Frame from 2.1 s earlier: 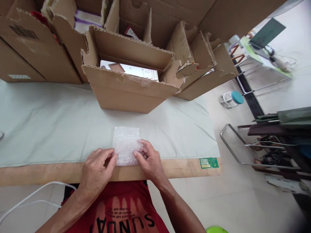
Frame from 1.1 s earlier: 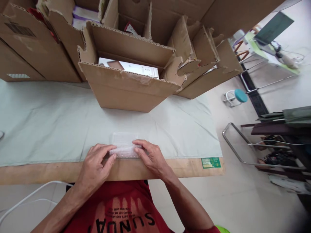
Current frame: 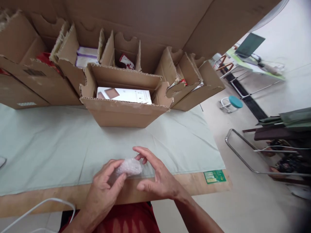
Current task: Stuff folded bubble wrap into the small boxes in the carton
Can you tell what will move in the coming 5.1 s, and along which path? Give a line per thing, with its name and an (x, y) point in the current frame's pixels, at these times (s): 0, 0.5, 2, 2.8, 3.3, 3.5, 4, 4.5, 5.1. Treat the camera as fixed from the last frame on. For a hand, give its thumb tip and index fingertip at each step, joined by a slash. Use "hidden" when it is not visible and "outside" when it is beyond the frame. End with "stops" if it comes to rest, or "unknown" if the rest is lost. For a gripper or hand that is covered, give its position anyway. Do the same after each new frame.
small folded bubble wrap: (129, 168) (180, 110) (156, 101) (156, 103) (156, 103) (173, 102) (182, 100) (177, 125) (175, 152)
small cardboard box with white package: (126, 100) (126, 100) (126, 100) (128, 100) (126, 104) (131, 96) (135, 99) (146, 133) (166, 133)
left hand: (124, 171)/(125, 164) (118, 148)/(115, 130) (105, 130)/(91, 108) (109, 119)/(82, 95) (106, 116)/(102, 102) (97, 111)/(90, 95) (103, 120)/(96, 99) (120, 163)/(110, 138) (141, 129)/(128, 110)
right hand: (133, 189)/(131, 152) (188, 108)/(190, 104) (156, 86)/(159, 92) (174, 84)/(166, 90) (158, 118)/(157, 104) (170, 118)/(171, 98) (192, 123)/(184, 104) (184, 139)/(174, 125) (182, 170)/(196, 153)

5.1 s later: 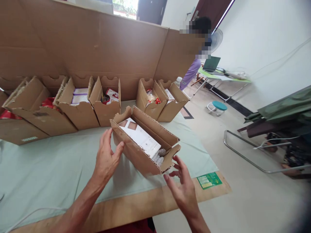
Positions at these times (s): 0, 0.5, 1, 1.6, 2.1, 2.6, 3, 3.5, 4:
small folded bubble wrap: (158, 159) (150, 148) hidden hidden hidden hidden hidden hidden hidden
small cardboard box with white package: (143, 142) (144, 129) (138, 114) (129, 99) stops
small cardboard box with dark red pouch: (107, 102) (107, 102) (107, 102) (107, 102) (107, 102) (107, 102) (105, 115) (137, 148) (112, 133)
dark red and white pouch: (111, 96) (111, 96) (111, 96) (111, 96) (111, 96) (111, 96) (110, 110) (140, 145) (117, 127)
left hand: (123, 142)/(113, 129) (133, 141)/(129, 129) (128, 128)/(126, 120) (127, 165)/(129, 156) (126, 167)/(131, 160) (126, 166)/(130, 159) (106, 168)/(96, 154) (107, 170)/(94, 156) (102, 160)/(87, 148)
right hand: (166, 174)/(174, 156) (149, 154)/(154, 145) (139, 133)/(146, 129) (133, 126)/(131, 119) (155, 109)/(155, 100) (117, 111)/(113, 101) (118, 124)/(117, 126) (174, 165)/(174, 143) (133, 143)/(133, 135)

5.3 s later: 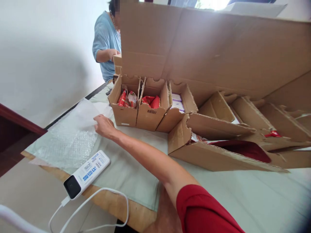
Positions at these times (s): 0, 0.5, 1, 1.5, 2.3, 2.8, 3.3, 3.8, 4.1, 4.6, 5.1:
small cardboard box with dark red pouch: (219, 146) (219, 146) (219, 146) (219, 146) (219, 146) (219, 146) (219, 146) (219, 146) (219, 158) (216, 155) (210, 150)
clear bubble wrap sheet: (73, 139) (73, 138) (183, 215) (212, 205) (197, 199) (188, 192) (186, 192) (216, 202) stops
dark red and white pouch: (231, 148) (231, 148) (231, 148) (231, 148) (231, 148) (231, 148) (218, 146) (207, 146) (209, 144) (207, 144) (231, 151)
white foam sheet: (90, 115) (113, 130) stops
right hand: (95, 127)/(92, 123) (93, 134)/(86, 131) (201, 191)/(191, 190) (259, 196)/(235, 187) (258, 209)/(251, 212) (261, 152)/(254, 147) unknown

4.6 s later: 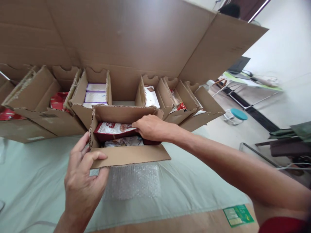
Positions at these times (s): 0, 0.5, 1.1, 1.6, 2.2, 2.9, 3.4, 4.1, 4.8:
clear bubble wrap sheet: (132, 182) (132, 182) (132, 182) (132, 182) (122, 185) (121, 185) (124, 186) (129, 221) (128, 194)
dark red and white pouch: (122, 131) (129, 134) stops
left hand: (102, 160)/(105, 158) (97, 165)/(75, 148) (97, 184)/(91, 166) (99, 167)/(93, 151) (103, 201)/(105, 188) (109, 197)/(112, 187) (107, 193)/(113, 185) (86, 192)/(92, 180) (116, 194)/(112, 173)
right hand: (138, 130)/(135, 131) (145, 131)/(141, 124) (175, 163)/(168, 160) (151, 122)/(149, 123) (148, 198)/(143, 184) (145, 190)/(141, 186) (149, 182)/(144, 182) (161, 187)/(159, 181) (138, 188)/(140, 167)

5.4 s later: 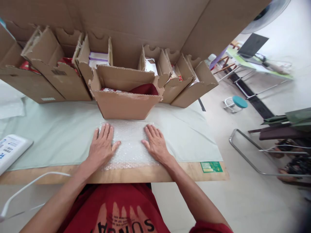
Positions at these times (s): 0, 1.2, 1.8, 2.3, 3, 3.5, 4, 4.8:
clear bubble wrap sheet: (128, 145) (133, 137) (133, 138) (133, 161) (130, 143) (130, 142) (126, 143) (122, 151)
left hand: (118, 141)/(112, 128) (109, 140)/(107, 136) (108, 138)/(104, 131) (125, 127)/(126, 120) (120, 154)/(119, 141) (121, 158)/(123, 150) (118, 152)/(119, 147) (121, 151)/(120, 146)
right hand: (141, 141)/(144, 128) (164, 147)/(157, 137) (153, 137)/(154, 133) (140, 187)/(136, 164) (141, 152)/(138, 142) (137, 161)/(130, 157) (141, 153)/(137, 148) (131, 155)/(129, 150)

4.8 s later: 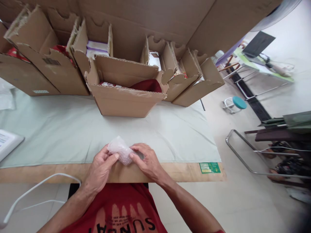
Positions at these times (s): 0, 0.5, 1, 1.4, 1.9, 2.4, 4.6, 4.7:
small cardboard box with dark red pouch: (126, 91) (126, 91) (127, 91) (128, 90) (126, 88) (126, 87) (136, 110) (141, 111)
clear bubble wrap sheet: (121, 151) (144, 142) (173, 70) (143, 93) (123, 96) (129, 92) (131, 115) (138, 118)
dark red and white pouch: (134, 86) (134, 86) (134, 86) (134, 86) (134, 86) (134, 86) (142, 106) (146, 108)
left hand: (120, 151)/(119, 144) (133, 142)/(133, 118) (109, 106)/(116, 101) (108, 107)/(116, 101) (109, 104)/(116, 98) (108, 101)/(113, 90) unknown
right hand: (130, 155)/(128, 149) (144, 144)/(143, 142) (177, 67)/(180, 63) (146, 89)/(145, 93) (129, 93)/(123, 98) (137, 82)/(124, 82) (144, 141)/(163, 124) (153, 134)/(161, 121)

